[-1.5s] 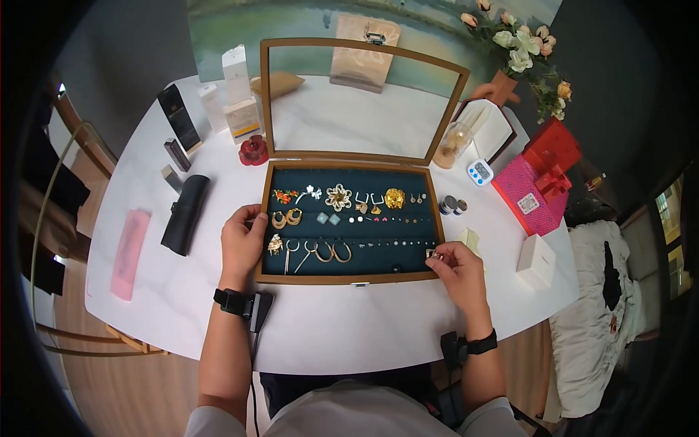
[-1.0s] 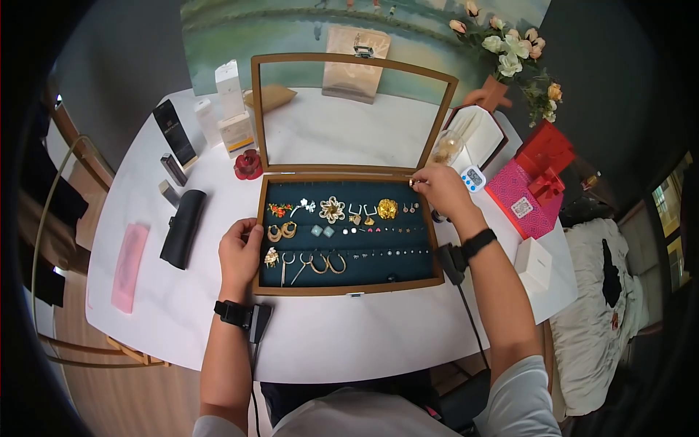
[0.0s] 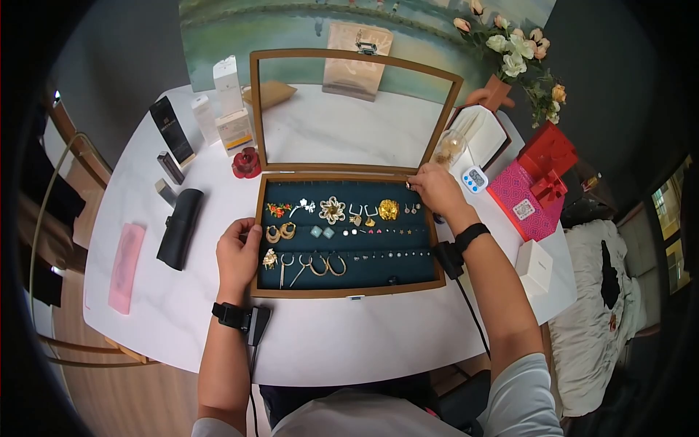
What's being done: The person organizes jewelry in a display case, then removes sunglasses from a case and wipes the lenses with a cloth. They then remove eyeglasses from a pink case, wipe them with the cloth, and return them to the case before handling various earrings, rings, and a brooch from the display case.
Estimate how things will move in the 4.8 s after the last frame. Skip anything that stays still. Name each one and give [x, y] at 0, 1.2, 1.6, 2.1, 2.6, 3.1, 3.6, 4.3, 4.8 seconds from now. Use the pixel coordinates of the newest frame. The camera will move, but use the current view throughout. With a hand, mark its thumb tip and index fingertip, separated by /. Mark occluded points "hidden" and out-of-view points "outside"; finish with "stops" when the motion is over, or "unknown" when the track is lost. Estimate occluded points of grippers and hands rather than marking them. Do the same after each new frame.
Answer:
small silver earring: [408, 186] [408, 195] [411, 200] [417, 186] stops
wooden jewelry display case with glass lid: [346, 234] [346, 234] [346, 234] [346, 234] [346, 235] [346, 216] [346, 210] stops
right hand: [417, 186]/[414, 181] [415, 194]/[414, 191] [416, 197]/[415, 195] [441, 204]/[443, 201] [437, 253]/[437, 241] [446, 230]/[438, 223] [442, 228]/[435, 223] stops

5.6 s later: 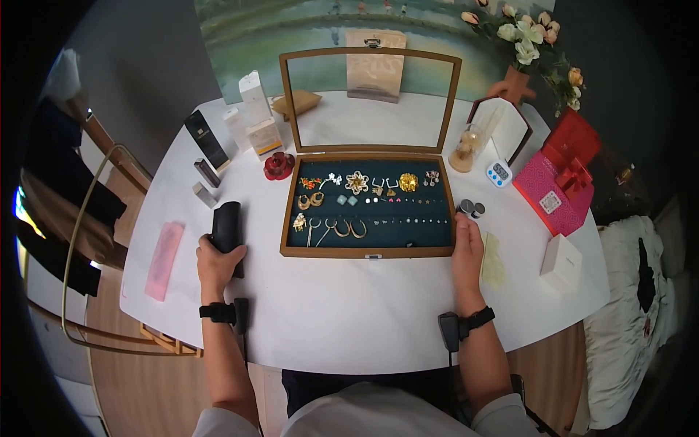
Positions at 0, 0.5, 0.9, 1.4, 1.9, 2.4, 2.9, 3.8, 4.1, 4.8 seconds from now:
black leather sunglasses case: [227, 237] [319, 266] [356, 254] [363, 259] [360, 262] [364, 267] [383, 295] [363, 279] [368, 282] [387, 283]
left hand: [238, 247]/[210, 238] [319, 273]/[319, 263] [370, 268]/[367, 250] [360, 281]/[359, 260] [343, 276]/[352, 258] [351, 280]/[346, 248] [364, 311]/[369, 272] [340, 281]/[342, 257] [347, 289]/[346, 257] [355, 308]/[354, 283]
right hand: [462, 221]/[457, 215] [439, 246]/[447, 231] [385, 294]/[391, 251] [396, 282]/[397, 245] [384, 287]/[385, 254] [376, 283]/[374, 266] [436, 245]/[430, 242] [390, 308]/[390, 272] [408, 274]/[405, 260] [427, 256]/[432, 251]

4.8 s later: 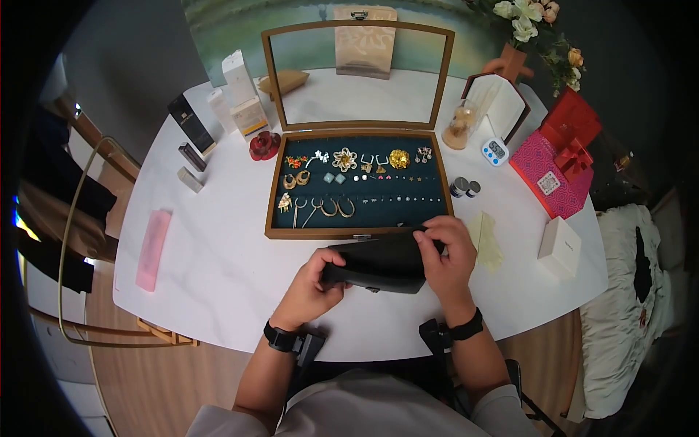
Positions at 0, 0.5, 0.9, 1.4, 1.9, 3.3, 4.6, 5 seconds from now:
black leather sunglasses case: [377, 263] [362, 285] [361, 288] [358, 294] [358, 284] [212, 228] [221, 222] [221, 222]
black sunglasses with red arms: hidden hidden hidden [350, 309] [353, 305] [413, 251] [372, 302] [366, 307]
left hand: [343, 291]/[342, 264] [338, 281]/[334, 282] [336, 297]/[339, 275] [330, 310]/[328, 285] [323, 300]/[325, 270] [174, 241]/[179, 232] [343, 293]/[352, 285] [320, 281]/[333, 279]
right hand: [419, 234]/[425, 228] [390, 285]/[387, 276] [385, 311]/[380, 295] [378, 311]/[377, 306] [378, 307]/[381, 303] [431, 265]/[427, 262] [383, 304]/[382, 288] [401, 298]/[390, 287]

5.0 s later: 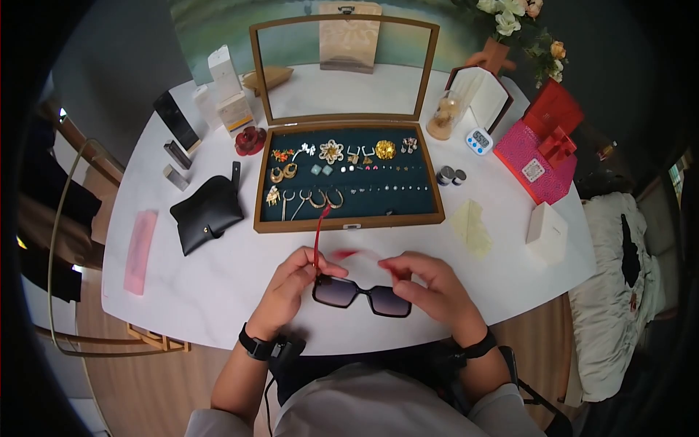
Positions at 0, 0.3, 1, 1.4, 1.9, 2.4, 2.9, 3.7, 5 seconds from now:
black sunglasses with red arms: [363, 294] [372, 273] [382, 278] [354, 274] [344, 272] [350, 264] [369, 271] [367, 264] [359, 270]
pale yellow cleaning cloth: [472, 227] [472, 227] [472, 227] [471, 225] [474, 225] [404, 270] [392, 263] [378, 262] [383, 278]
left hand: [313, 270]/[327, 267] [344, 294]/[330, 274] [362, 322]/[338, 300] [335, 313]/[311, 292] [329, 309]/[310, 285] [336, 308]/[309, 294] [349, 311]/[330, 305] [351, 306]/[329, 300] [341, 308]/[320, 295]
right hand: [398, 282]/[386, 272] [421, 257]/[422, 246] [423, 246]/[424, 237] [472, 213]/[488, 209] [485, 217]/[491, 223] [404, 282]/[409, 281] [403, 259]/[398, 249] [387, 251]/[389, 229] [383, 267]/[384, 238]

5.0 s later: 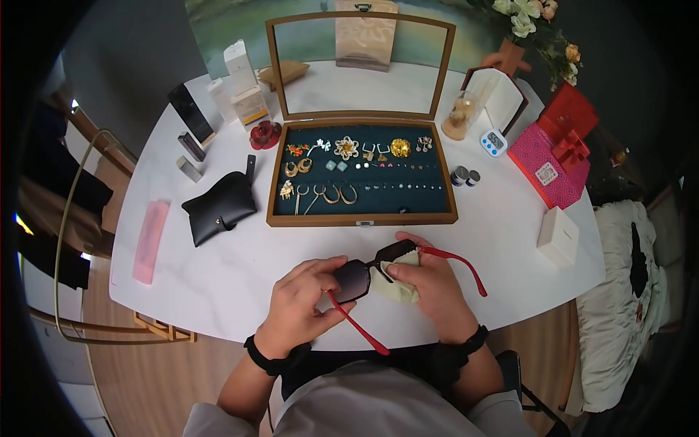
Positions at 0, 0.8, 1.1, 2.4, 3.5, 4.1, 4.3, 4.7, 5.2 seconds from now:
black sunglasses with red arms: [371, 267] [351, 243] [357, 237] [368, 239] [390, 254] [403, 248] [397, 249] [400, 242] [395, 240]
pale yellow cleaning cloth: [395, 275] [411, 261] [383, 273] [376, 282] [377, 257] [372, 254] [373, 269] [375, 254] [371, 255]
left hand: [351, 304]/[331, 290] [337, 287]/[314, 274] [349, 284]/[324, 274] [362, 288]/[336, 276] [381, 302]/[362, 292] [354, 279]/[350, 270] [347, 274]/[345, 263] [355, 280]/[351, 274] [350, 282]/[353, 271]
right hand: [396, 264]/[398, 236] [419, 249]/[407, 236] [412, 255]/[384, 249] [381, 277]/[371, 264] [373, 264]/[372, 252] [373, 254]/[375, 240] [369, 264]/[369, 248] [370, 262]/[373, 243] [363, 259]/[369, 237]

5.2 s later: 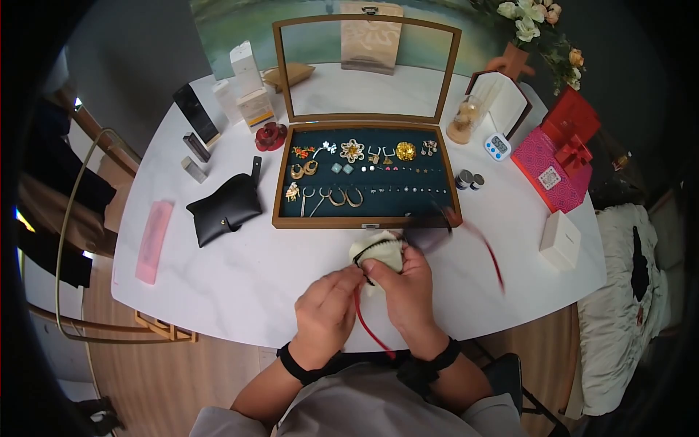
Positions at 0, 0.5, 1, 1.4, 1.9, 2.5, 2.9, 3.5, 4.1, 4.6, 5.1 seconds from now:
black sunglasses with red arms: [402, 243] [396, 237] [405, 246] [405, 240] [395, 243] [409, 247] [415, 251] [415, 255] [389, 259] [385, 282] [398, 261]
pale yellow cleaning cloth: [378, 257] [386, 249] [379, 265] [388, 249] [379, 274] [382, 265] [383, 255] [375, 274] [372, 286] [355, 296] [349, 281]
left hand: [357, 284]/[360, 273] [359, 286]/[363, 277] [356, 285]/[363, 275] [363, 283]/[364, 277] [348, 280]/[353, 270] [362, 288]/[367, 278] [365, 294]/[362, 271] [371, 286]/[377, 269] [354, 278]/[366, 262] [334, 278]/[347, 265] [337, 306]/[352, 262]
right hand: [369, 261]/[376, 239] [389, 249]/[398, 233] [371, 266]/[379, 240] [389, 246]/[402, 230] [373, 273]/[372, 254] [379, 262]/[385, 241] [389, 263]/[399, 229] [392, 269]/[393, 253] [401, 272]/[400, 247] [412, 313]/[419, 250] [416, 293]/[433, 246]

